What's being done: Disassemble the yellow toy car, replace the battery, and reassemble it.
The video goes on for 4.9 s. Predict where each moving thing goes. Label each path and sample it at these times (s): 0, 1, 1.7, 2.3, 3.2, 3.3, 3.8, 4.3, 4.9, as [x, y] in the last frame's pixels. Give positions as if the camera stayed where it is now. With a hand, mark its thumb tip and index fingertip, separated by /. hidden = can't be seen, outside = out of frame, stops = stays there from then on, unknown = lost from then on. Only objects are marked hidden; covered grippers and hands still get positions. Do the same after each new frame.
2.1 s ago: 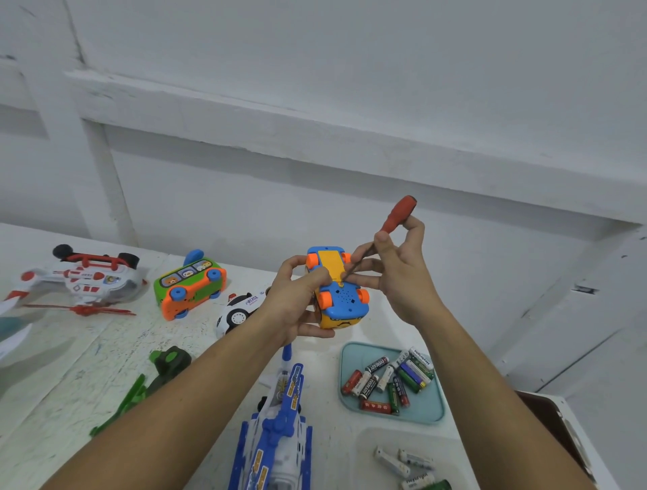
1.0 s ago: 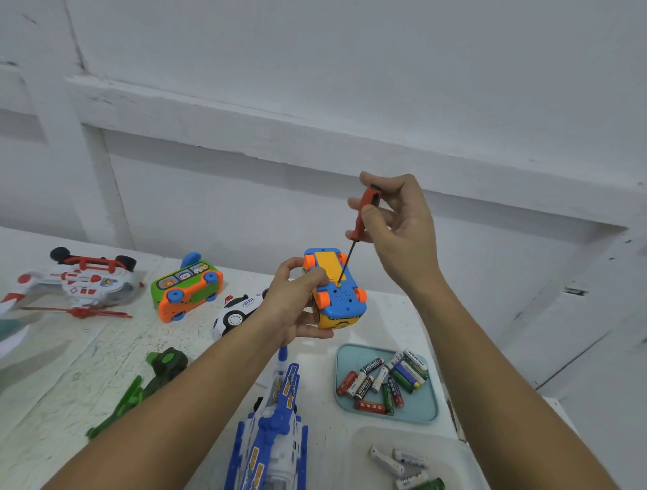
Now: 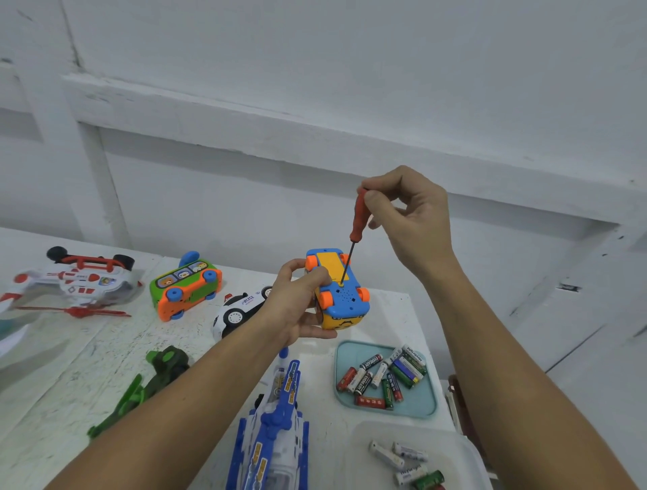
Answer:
yellow toy car with blue base: [338, 289] [329, 300] [313, 302] [308, 299] [290, 298] [296, 294] [357, 286] [380, 282] [389, 242]
red-handled screwdriver: [356, 233] [351, 246] [338, 249] [337, 247] [390, 292] [400, 311] [411, 337] [405, 334] [405, 334]
left hand: [330, 282]/[319, 264] [328, 289]/[317, 271] [323, 287]/[309, 270] [320, 284]/[307, 266] [301, 281]/[289, 264] [301, 281]/[288, 263] [315, 282]/[306, 264] [325, 274]/[315, 256] [340, 241]/[326, 220]
right hand: [375, 194]/[363, 189] [370, 214]/[368, 198] [342, 220]/[365, 198] [341, 218]/[367, 205] [401, 284]/[409, 277] [412, 303]/[422, 293] [418, 343]/[414, 336] [426, 324]/[423, 320] [355, 253]/[355, 244]

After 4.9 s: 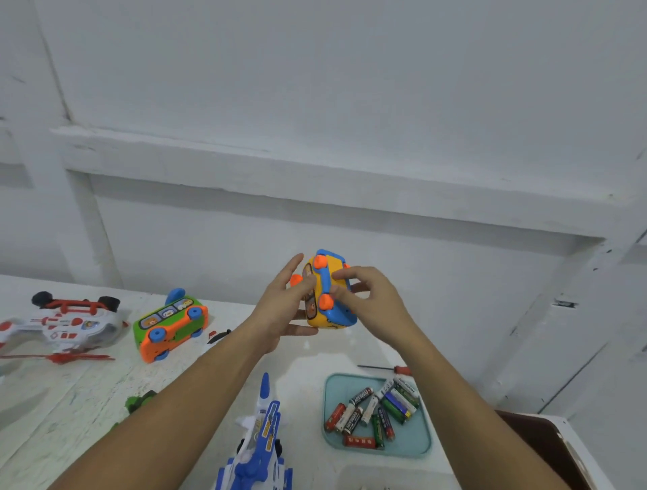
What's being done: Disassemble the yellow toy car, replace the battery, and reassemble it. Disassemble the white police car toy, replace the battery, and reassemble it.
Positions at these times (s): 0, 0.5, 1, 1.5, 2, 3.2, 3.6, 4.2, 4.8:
yellow toy car with blue base: [327, 290] [338, 271] [337, 287] [337, 316] [334, 321] [310, 346] stops
white police car toy: [218, 336] [218, 336] [218, 336] [218, 336] [218, 336] [248, 340] [295, 283] [326, 295] [331, 313]
black battery cover: hidden hidden hidden hidden hidden [227, 352] [281, 267] [322, 272] [328, 292]
left hand: [318, 274]/[305, 252] [328, 280]/[305, 245] [338, 288]/[331, 275] [339, 315]/[335, 314] [337, 314]/[320, 315] [234, 335]/[238, 313] [260, 277]/[259, 256] [314, 293]/[311, 252] [326, 317]/[320, 288]
right hand: [332, 285]/[333, 276] [354, 283]/[360, 268] [347, 291]/[344, 286] [343, 315]/[336, 320] [344, 315]/[347, 317] [261, 337]/[264, 311] [305, 297]/[307, 289] [346, 288]/[341, 306] [368, 312]/[364, 326]

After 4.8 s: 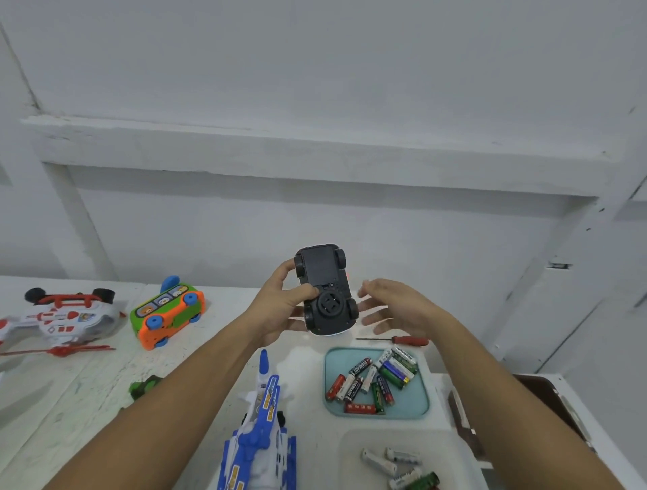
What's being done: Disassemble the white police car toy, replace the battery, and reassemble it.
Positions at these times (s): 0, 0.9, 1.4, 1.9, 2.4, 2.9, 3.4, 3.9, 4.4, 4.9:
red-handled screwdriver: [396, 339] [411, 248] [372, 238] [353, 245] [345, 243] [326, 226] [314, 229] [307, 232] [315, 233] [323, 234]
white police car toy: [326, 289] [327, 291] [321, 291] [322, 293] [323, 291] [314, 278] [313, 283] [315, 286] [315, 284] [320, 286]
black battery cover: [320, 268] [321, 268] [314, 269] [315, 270] [314, 268] [302, 253] [301, 258] [302, 262] [302, 259] [307, 261]
left hand: [319, 292]/[312, 264] [322, 293]/[312, 267] [315, 292]/[305, 269] [316, 294]/[306, 271] [317, 291]/[305, 266] [306, 280]/[287, 250] [307, 285]/[285, 254] [308, 288]/[285, 258] [309, 288]/[287, 258] [313, 289]/[292, 259]
right hand: [362, 285]/[359, 299] [419, 261]/[430, 254] [375, 231]/[384, 227] [352, 242]/[358, 237] [345, 247]/[347, 213] [322, 230]/[328, 194] [322, 227]/[320, 192] [328, 221]/[319, 180] [345, 218]/[332, 175] [335, 225]/[331, 193]

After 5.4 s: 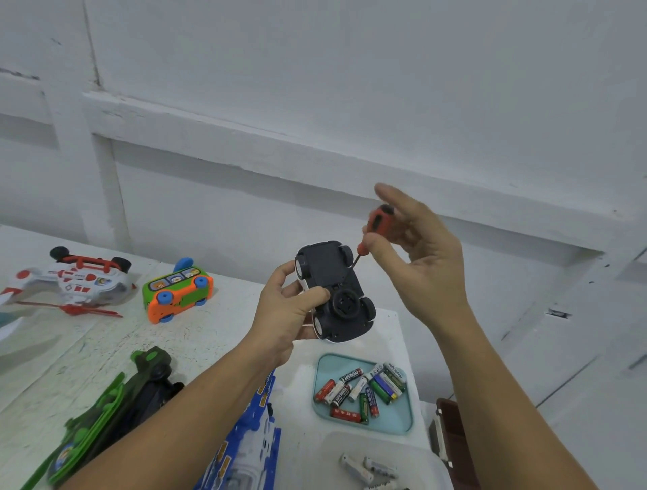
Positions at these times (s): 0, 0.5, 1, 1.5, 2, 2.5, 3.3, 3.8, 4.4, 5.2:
red-handled screwdriver: [368, 240] [372, 247] [379, 253] [406, 262] [435, 303] [447, 320] [438, 321] [440, 317] [456, 290] [440, 289]
white police car toy: [335, 292] [338, 298] [340, 301] [350, 310] [374, 332] [385, 342] [384, 339] [384, 336] stops
black battery cover: [326, 266] [329, 272] [331, 275] [340, 283] [360, 305] [369, 313] [369, 311] [370, 308] [377, 306] [376, 308]
left hand: [328, 293]/[312, 262] [330, 301]/[313, 266] [334, 302]/[317, 271] [344, 309]/[328, 278] [367, 327]/[349, 297] [378, 337]/[357, 307] [376, 334]/[354, 305] [376, 331]/[356, 301] [385, 334]/[354, 292] [382, 335]/[355, 296]
right hand: [370, 238]/[372, 196] [376, 243]/[370, 203] [370, 245]/[380, 219] [394, 274]/[426, 224] [417, 310]/[460, 273] [424, 325]/[476, 302] [416, 324]/[464, 305] [423, 319]/[468, 295] [437, 297]/[477, 253] [444, 282]/[447, 243]

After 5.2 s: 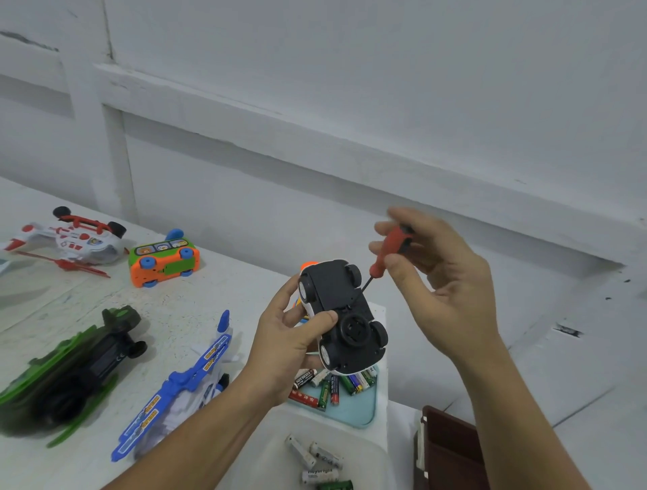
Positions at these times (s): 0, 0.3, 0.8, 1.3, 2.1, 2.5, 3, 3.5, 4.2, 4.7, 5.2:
red-handled screwdriver: [381, 263] [378, 269] [377, 265] [381, 265] [386, 269] [390, 270] [399, 279] [409, 310] [397, 293] [376, 298] [391, 303]
white police car toy: [342, 317] [343, 320] [343, 321] [343, 323] [344, 324] [345, 327] [343, 325] [342, 326] [343, 336] [339, 334] [327, 332]
black battery cover: [333, 286] [334, 290] [334, 291] [335, 292] [336, 293] [342, 296] [339, 294] [336, 295] [339, 306] [337, 305] [356, 301]
left hand: [334, 314]/[313, 272] [335, 317]/[314, 275] [334, 318]/[314, 276] [336, 318]/[316, 276] [338, 320]/[323, 279] [338, 323]/[329, 282] [335, 323]/[327, 285] [335, 323]/[328, 291] [334, 329]/[332, 303] [334, 326]/[324, 294] [321, 323]/[314, 296]
right hand: [389, 257]/[389, 212] [380, 253]/[378, 223] [395, 252]/[385, 216] [373, 266]/[381, 224] [378, 269]/[379, 231] [384, 273]/[385, 231] [385, 288]/[421, 239] [388, 316]/[436, 293] [380, 289]/[406, 262] [355, 308]/[363, 294] [374, 312]/[377, 298]

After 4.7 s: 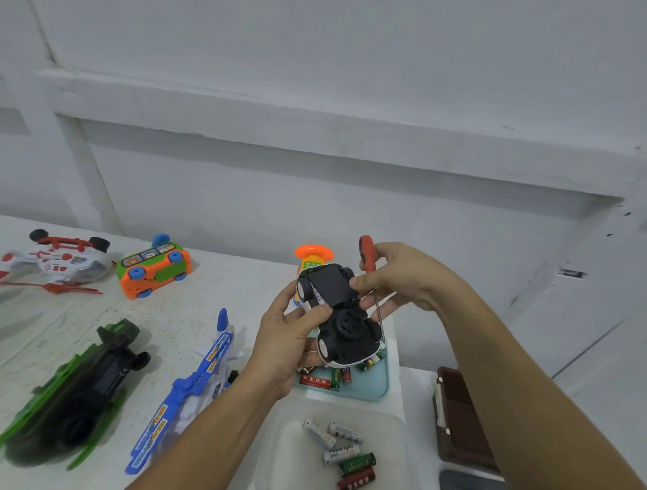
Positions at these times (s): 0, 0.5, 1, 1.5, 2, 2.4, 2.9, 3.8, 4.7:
red-handled screwdriver: [372, 273] [388, 275] [402, 312] [405, 282] [407, 351] [404, 452] outside [434, 392] [437, 376]
white police car toy: [339, 315] [327, 315] [321, 328] [323, 361] [310, 413] [307, 444] [308, 461] [311, 444] [307, 433]
black battery cover: [333, 286] [353, 279] [375, 312] [371, 317] stops
blue and yellow battery: hidden [321, 285] [319, 298] [327, 326] [320, 373] [318, 399] [319, 412] [339, 411] outside
left hand: [332, 308]/[317, 277] [320, 307]/[309, 281] [310, 322]/[302, 294] [313, 357]/[305, 314] [307, 416]/[298, 352] [293, 438]/[297, 382] [292, 450]/[298, 393] [310, 434]/[311, 369] [303, 423]/[305, 363]
right hand: [352, 286]/[358, 270] [372, 287]/[374, 272] [389, 320]/[395, 318] [390, 276]/[394, 280] [392, 344]/[383, 352] [387, 441]/[379, 435] [359, 472]/[356, 463] [419, 375]/[406, 390] [419, 363]/[399, 376]

